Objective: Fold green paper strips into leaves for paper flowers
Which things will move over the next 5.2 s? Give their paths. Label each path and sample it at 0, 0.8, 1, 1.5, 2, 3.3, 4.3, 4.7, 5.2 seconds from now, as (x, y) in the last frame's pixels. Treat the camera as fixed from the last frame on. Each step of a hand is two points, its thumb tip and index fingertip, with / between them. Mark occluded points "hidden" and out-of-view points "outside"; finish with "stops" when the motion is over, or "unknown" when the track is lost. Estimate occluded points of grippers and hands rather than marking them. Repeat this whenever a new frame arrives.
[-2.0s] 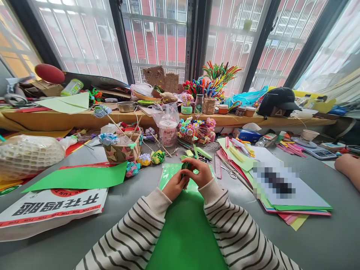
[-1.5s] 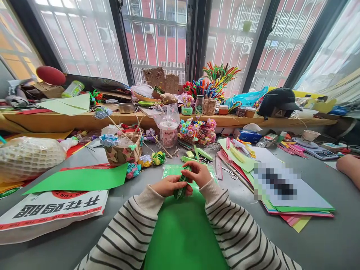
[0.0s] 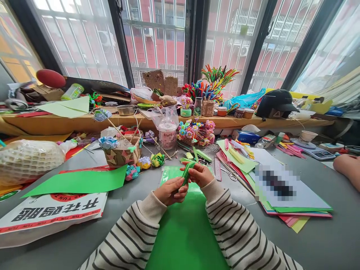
bunch of folded green paper strips: (186, 175) (187, 178) (186, 184) (182, 187) (178, 190) (171, 170) (158, 157) (144, 151) (136, 142)
left hand: (185, 179)/(189, 183) (185, 186)/(185, 190) (183, 192)/(183, 192) (181, 192)/(178, 194) (182, 192)/(182, 195) (169, 169)/(170, 164) (168, 158)/(168, 161) (159, 151)/(161, 151) (149, 139)/(152, 138)
right hand: (189, 169)/(183, 164) (188, 182)/(185, 174) (188, 188)/(184, 183) (184, 189)/(180, 186) (181, 188)/(176, 186) (187, 165)/(183, 171) (172, 178)/(169, 182) (186, 161)/(189, 151) (195, 156)/(190, 157)

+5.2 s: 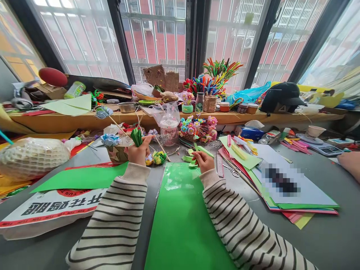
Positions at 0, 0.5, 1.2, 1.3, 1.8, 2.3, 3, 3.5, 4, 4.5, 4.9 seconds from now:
bunch of folded green paper strips: (137, 139) (132, 121) (173, 145) (177, 150) (173, 149) (175, 146) (177, 148) (174, 147) (174, 150) (187, 163) (187, 173)
left hand: (150, 136)/(153, 135) (140, 121)/(140, 122) (176, 149)/(172, 148) (181, 156)/(177, 154) (176, 154)/(173, 154) (176, 150)/(174, 151) (179, 151)/(175, 150) (174, 150)/(172, 150) (180, 152)/(173, 161) (191, 167)/(188, 175) (190, 170)/(193, 173)
right hand: (196, 152)/(192, 154) (205, 150)/(202, 152) (198, 153)/(196, 155) (198, 152)/(196, 155) (198, 151)/(196, 154) (201, 150)/(199, 152) (205, 149)/(204, 148) (205, 151)/(205, 152) (201, 159)/(200, 161) (190, 161)/(188, 164) (190, 159)/(186, 164)

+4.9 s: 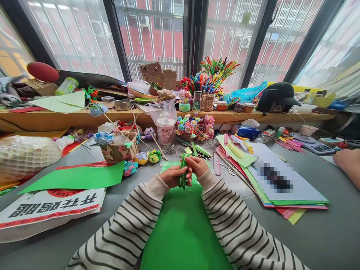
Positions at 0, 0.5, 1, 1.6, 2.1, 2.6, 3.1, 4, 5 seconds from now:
bunch of folded green paper strips: (183, 172) (184, 168) (186, 163) (185, 169) (184, 170) (183, 172) (186, 165) (183, 176) (182, 177)
left hand: (187, 169)/(189, 172) (188, 172)/(188, 172) (191, 170)/(189, 172) (186, 174)/(190, 173) (188, 176)/(190, 177) (187, 173)/(189, 173) (189, 172)/(188, 166) (180, 178)/(184, 175) (175, 179)/(182, 174)
right hand: (186, 158)/(183, 162) (187, 158)/(182, 162) (182, 164)/(181, 155) (182, 166)/(181, 153) (181, 167)/(181, 158) (182, 165)/(184, 159) (185, 159)/(191, 157) (185, 179)/(183, 175) (185, 179)/(184, 177)

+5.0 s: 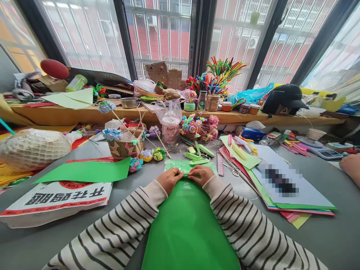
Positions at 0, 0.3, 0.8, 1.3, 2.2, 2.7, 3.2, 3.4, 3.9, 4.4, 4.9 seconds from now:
bunch of folded green paper strips: (185, 175) (184, 173) (182, 169) (186, 168) (183, 165) (185, 169) (190, 166) (188, 170) (187, 172) (186, 175) (186, 175)
left hand: (178, 177)/(185, 172) (180, 177)/(185, 173) (181, 170)/(183, 157) (187, 168)/(191, 164) (188, 165)/(189, 161) (190, 171)/(192, 172) (186, 169)/(190, 167) (186, 173)/(190, 175) (184, 176)/(186, 173) (181, 176)/(183, 172) (180, 177)/(185, 173)
right hand: (189, 177)/(187, 175) (187, 178)/(186, 173) (185, 174)/(184, 172) (188, 171)/(187, 174) (191, 163)/(189, 158) (187, 163)/(188, 162) (189, 169)/(190, 160) (190, 172)/(188, 169) (190, 174)/(189, 172) (191, 177)/(190, 174) (190, 177)/(189, 173)

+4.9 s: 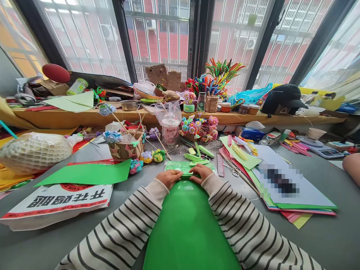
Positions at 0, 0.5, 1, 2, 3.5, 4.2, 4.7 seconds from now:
bunch of folded green paper strips: (186, 176) (185, 174) (182, 171) (183, 168) (184, 177) stops
left hand: (180, 179)/(185, 174) (178, 176)/(183, 173) (181, 173)/(180, 169) (173, 167)/(179, 165) (185, 170)/(186, 177) stops
right hand: (190, 179)/(189, 174) (190, 177)/(190, 175) (191, 172)/(190, 171) (194, 172)/(191, 170) (186, 207)/(186, 155) (185, 204)/(185, 156) (184, 209)/(183, 156)

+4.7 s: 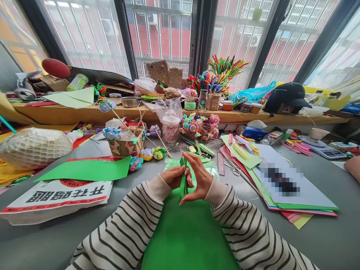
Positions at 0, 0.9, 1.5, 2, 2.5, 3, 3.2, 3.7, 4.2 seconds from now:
bunch of folded green paper strips: (184, 176) (184, 177) (185, 178) (182, 164) (184, 167) (186, 167) (185, 166) (185, 166) (185, 160)
left hand: (186, 168)/(187, 174) (185, 167)/(185, 175) (185, 167)/(185, 176) (181, 158)/(184, 162) (184, 165)/(188, 163) (187, 165)/(189, 163) stops
right hand: (184, 206)/(184, 154) (184, 206)/(186, 153) (184, 206)/(185, 154) (185, 170)/(187, 162) (187, 172)/(184, 177) (189, 171)/(186, 175) (189, 170)/(187, 174) (188, 171)/(188, 175) (187, 169)/(188, 169)

